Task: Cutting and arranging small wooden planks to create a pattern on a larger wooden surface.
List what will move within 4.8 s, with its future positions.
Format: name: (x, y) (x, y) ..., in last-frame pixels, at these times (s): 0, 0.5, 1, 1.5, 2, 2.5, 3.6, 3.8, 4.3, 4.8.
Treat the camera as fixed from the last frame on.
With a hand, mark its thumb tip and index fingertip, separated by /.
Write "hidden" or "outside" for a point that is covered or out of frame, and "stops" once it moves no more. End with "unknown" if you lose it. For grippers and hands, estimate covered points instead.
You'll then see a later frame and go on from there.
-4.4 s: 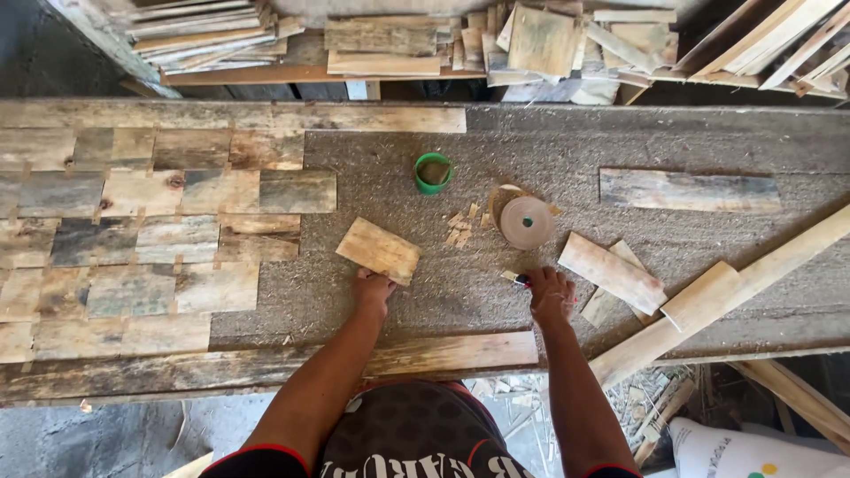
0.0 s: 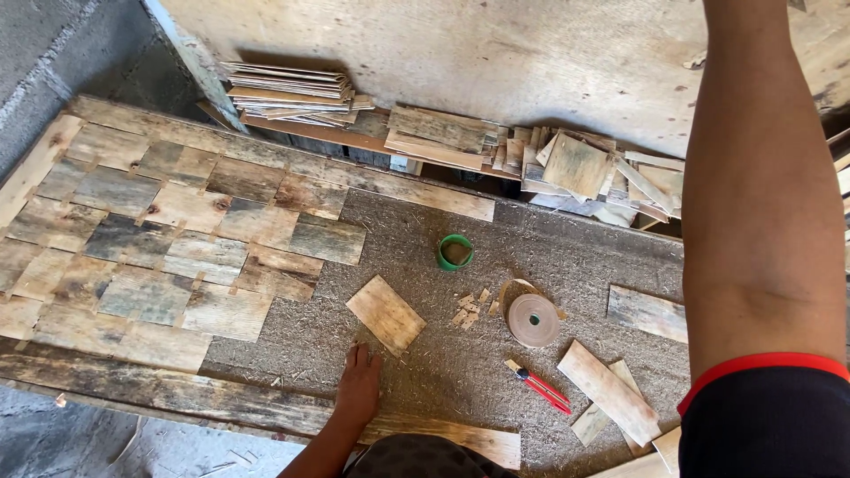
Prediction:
short rectangular wood veneer piece: (386, 315) (386, 315) (386, 315) (386, 315) (386, 315) (386, 315) (386, 315) (386, 315) (395, 333) (394, 333)
long wood veneer plank with dark-stained end: hidden hidden hidden (623, 139) (522, 254) (472, 328) (439, 335) (434, 336) (337, 286) (323, 303)
left hand: (376, 394)/(375, 359) (379, 397)/(377, 360) (373, 398)/(375, 364) (381, 394)/(375, 368) (430, 340)/(436, 324) (387, 324)/(390, 306) (367, 332)/(358, 298) (362, 333)/(354, 297) (269, 315)/(248, 289) (254, 331)/(234, 309)

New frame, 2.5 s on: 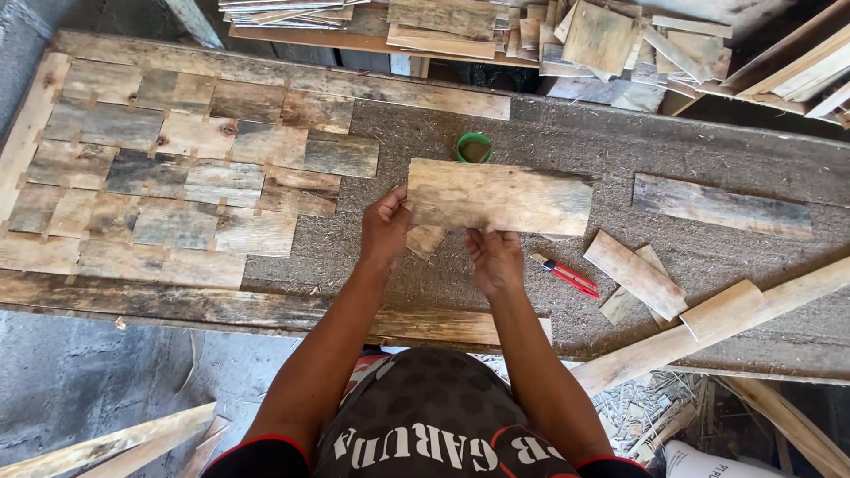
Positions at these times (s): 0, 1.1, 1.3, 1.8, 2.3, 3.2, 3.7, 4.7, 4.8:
short rectangular wood veneer piece: (424, 238) (424, 238) (424, 238) (414, 216) (413, 216) (437, 241) (395, 222) stops
long wood veneer plank with dark-stained end: (499, 198) (465, 212) (460, 214) (356, 175) (344, 196) (425, 226) (472, 234) (475, 235) (447, 234)
left hand: (413, 202)/(413, 185) (393, 215)/(379, 182) (388, 216)/(375, 182) (294, 209)/(267, 185) (282, 228)/(257, 209) (370, 236)/(362, 213) (360, 238)/(349, 218) (364, 239)/(358, 219) (364, 239)/(358, 220)
right hand: (486, 224)/(488, 219) (458, 234)/(459, 237) (452, 237)/(450, 240) (436, 250)/(449, 222) (432, 255)/(447, 212) (467, 276)/(471, 237) (429, 257)/(426, 213) (428, 254)/(431, 211) (438, 242)/(445, 220)

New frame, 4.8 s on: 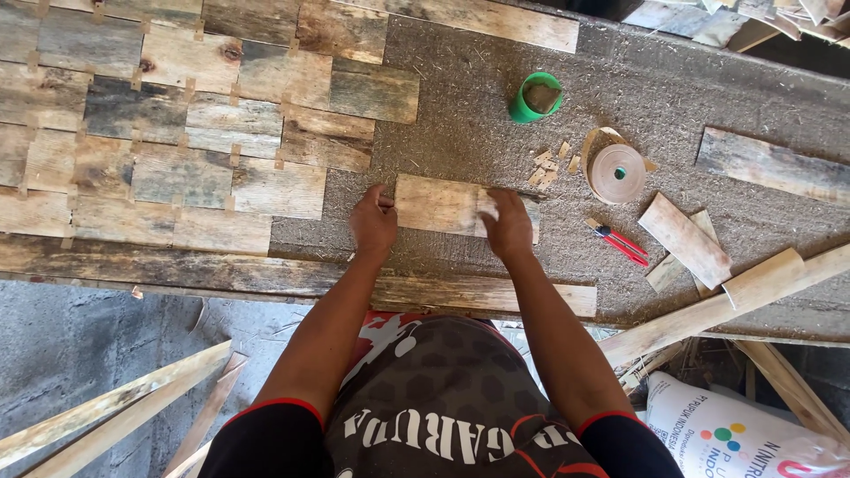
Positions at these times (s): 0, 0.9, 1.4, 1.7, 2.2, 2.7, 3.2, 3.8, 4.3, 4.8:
long wood veneer plank with dark-stained end: (489, 210) (508, 203) (508, 199) (507, 197) (506, 198) (504, 198) (500, 196) (505, 195) (524, 194) (551, 204)
left hand: (392, 209)/(384, 186) (394, 205)/(386, 183) (393, 205)/(385, 175) (392, 200)/(384, 174) (391, 200)/(388, 171) (393, 199)/(389, 170) (391, 199)/(389, 171) (390, 198)/(388, 171) (391, 200)/(391, 176) (452, 226)/(468, 203)
right hand: (477, 218)/(486, 192) (477, 214)/(481, 216) (477, 216)/(480, 219) (477, 216)/(481, 218) stops

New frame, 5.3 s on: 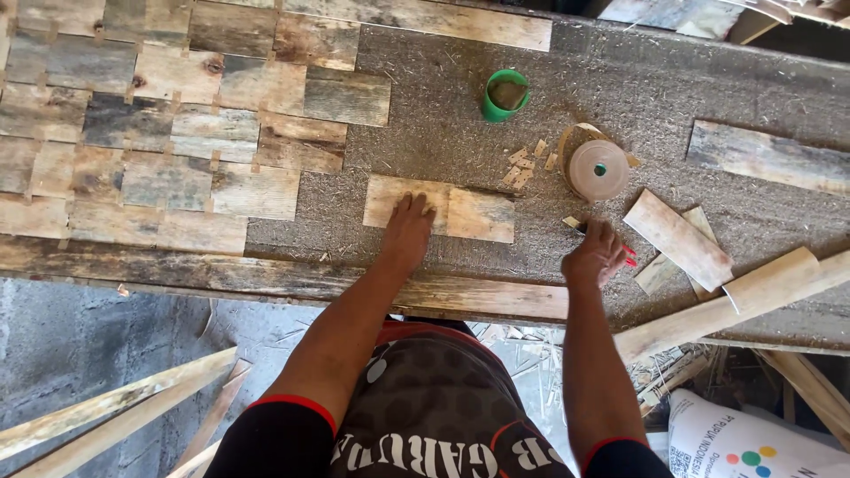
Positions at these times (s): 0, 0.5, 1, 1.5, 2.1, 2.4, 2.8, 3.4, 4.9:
long wood veneer plank with dark-stained end: (471, 214) (461, 212) (453, 214) (435, 206) stops
red utility knife: (600, 242) (576, 238) (532, 256) (525, 243) (476, 220) (435, 207) (431, 200) (446, 194) (470, 216)
left hand: (418, 226)/(431, 208) (408, 228)/(429, 207) (406, 221)/(422, 212) (357, 199)/(357, 187) (347, 215)/(344, 198) (380, 245)/(382, 251) (352, 339)/(392, 356) (407, 383)/(433, 390) (365, 212)/(363, 196)
right hand: (584, 257)/(589, 218) (572, 237)/(579, 232) (524, 245)/(545, 241) (527, 243)/(537, 237) (461, 220)/(474, 218) (429, 217)/(437, 203) (419, 222)/(429, 182) (434, 195)/(449, 193) (449, 216)/(456, 216)

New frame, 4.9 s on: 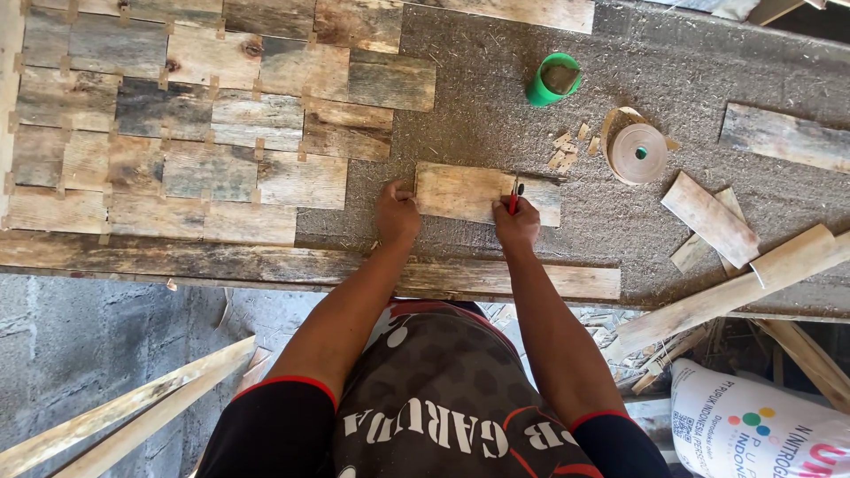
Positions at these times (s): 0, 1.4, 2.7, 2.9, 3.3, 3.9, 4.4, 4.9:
red utility knife: (514, 202) (514, 198) (513, 196) (511, 196) (511, 194) (509, 193) (509, 196) (543, 203)
left hand: (408, 199)/(404, 183) (412, 197)/(416, 189) (413, 197)/(401, 175) (412, 197)/(407, 180) (413, 194)/(405, 177) (414, 194)/(406, 179) (438, 199)/(454, 193) (453, 208)/(473, 188)
right hand: (496, 202)/(501, 201) (495, 201)/(500, 203) (493, 200)/(500, 202) (493, 200)/(500, 201) (492, 200)/(499, 201) (492, 199)/(499, 201) (492, 199)/(499, 202) (527, 195)/(530, 196)

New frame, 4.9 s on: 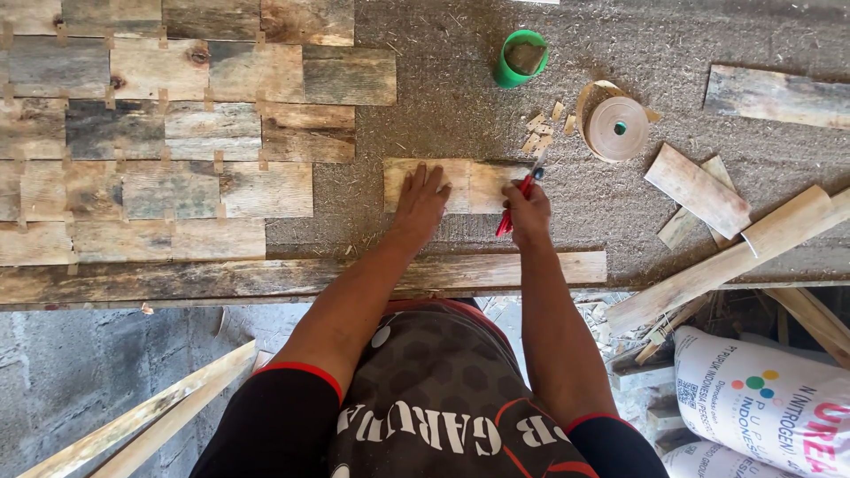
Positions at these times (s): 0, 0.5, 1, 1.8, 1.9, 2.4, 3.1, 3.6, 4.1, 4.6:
red utility knife: (521, 194) (489, 204) (480, 203) stops
left hand: (428, 207)/(447, 185) (439, 209)/(445, 190) (442, 213)/(446, 192) (441, 213)/(446, 192) (441, 212)/(446, 192) (442, 212)/(447, 191) (400, 197)/(368, 170) (401, 197)/(362, 166) (398, 199)/(377, 164) (397, 196)/(380, 161)
right hand: (504, 187)/(507, 188) (476, 214)/(488, 210) (467, 212)/(476, 209) stops

